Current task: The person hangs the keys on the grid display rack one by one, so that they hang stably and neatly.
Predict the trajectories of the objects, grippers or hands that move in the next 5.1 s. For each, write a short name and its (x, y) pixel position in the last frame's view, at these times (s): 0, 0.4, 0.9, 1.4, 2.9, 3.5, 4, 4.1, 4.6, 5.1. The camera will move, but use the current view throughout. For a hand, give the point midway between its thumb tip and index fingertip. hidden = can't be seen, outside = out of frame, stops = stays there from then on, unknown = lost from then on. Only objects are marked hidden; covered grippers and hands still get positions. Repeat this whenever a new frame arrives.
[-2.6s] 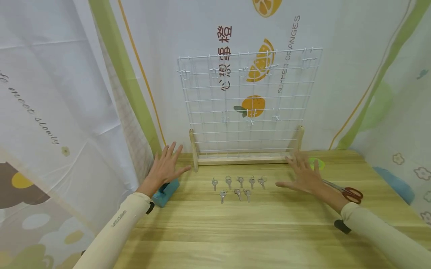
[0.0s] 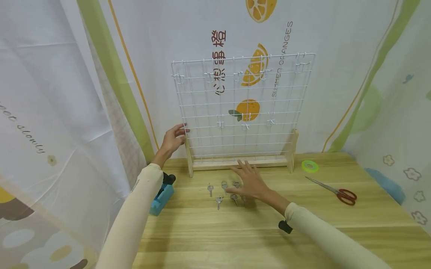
silver key with ring: (210, 189) (210, 189) (210, 189) (210, 189) (211, 191) (209, 183) (205, 168) (204, 164) (195, 144) (187, 124)
right hand: (229, 179) (223, 179) (217, 180) (213, 183) (210, 185) (208, 178) (204, 163) (202, 160) (193, 138) (186, 115)

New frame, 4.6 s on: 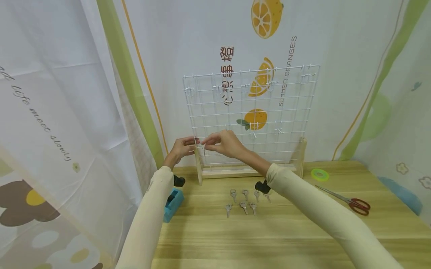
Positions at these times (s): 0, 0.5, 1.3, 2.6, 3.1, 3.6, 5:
silver key with ring: (205, 152) (198, 133) (187, 104) (190, 98) stops
right hand: (203, 146) (196, 125) (183, 94) (190, 97) (201, 115) (214, 136) (232, 173)

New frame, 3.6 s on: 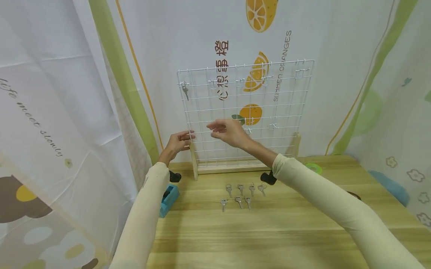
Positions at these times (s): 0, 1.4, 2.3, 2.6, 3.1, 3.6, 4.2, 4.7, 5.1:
silver key with ring: (229, 190) (229, 190) (229, 190) (229, 190) (228, 190) (229, 187) (223, 178) (221, 165) (220, 157)
right hand: (209, 131) (227, 168) (228, 181) (228, 184) (228, 186) (227, 183) (222, 172) (220, 160) (219, 150)

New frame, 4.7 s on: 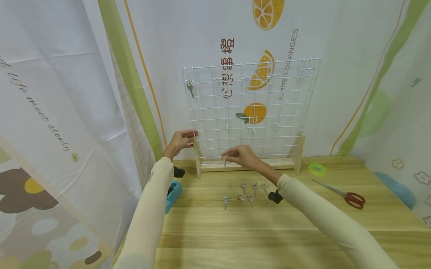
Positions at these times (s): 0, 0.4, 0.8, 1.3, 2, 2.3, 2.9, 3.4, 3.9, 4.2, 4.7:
silver key with ring: (225, 164) (224, 155) (223, 144) (221, 126) (220, 96) (219, 92) (218, 91) stops
right hand: (224, 158) (223, 148) (222, 137) (220, 116) (219, 85) (218, 79) (217, 80) (219, 83) (224, 89) (228, 97) (237, 113)

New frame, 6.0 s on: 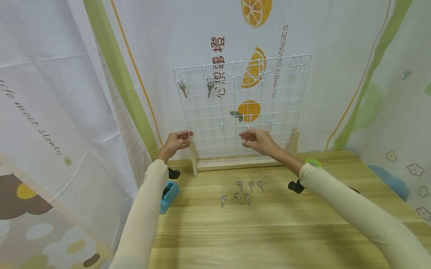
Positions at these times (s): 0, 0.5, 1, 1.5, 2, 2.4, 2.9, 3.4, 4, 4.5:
silver key with ring: (240, 185) (240, 185) (240, 185) (240, 185) (240, 185) (239, 186) (240, 186) (237, 177) (238, 163) (237, 150)
right hand: (241, 140) (242, 153) (243, 165) (241, 174) (238, 179) (237, 183) (237, 181) (237, 174) (238, 158) (236, 143)

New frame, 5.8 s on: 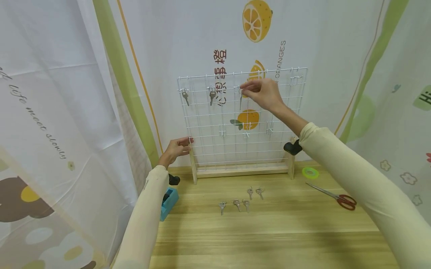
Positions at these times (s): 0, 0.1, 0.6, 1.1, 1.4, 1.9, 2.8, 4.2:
right hand: (242, 90) (242, 87) (240, 86) (239, 86) (241, 88) (242, 100) (252, 137) (252, 181)

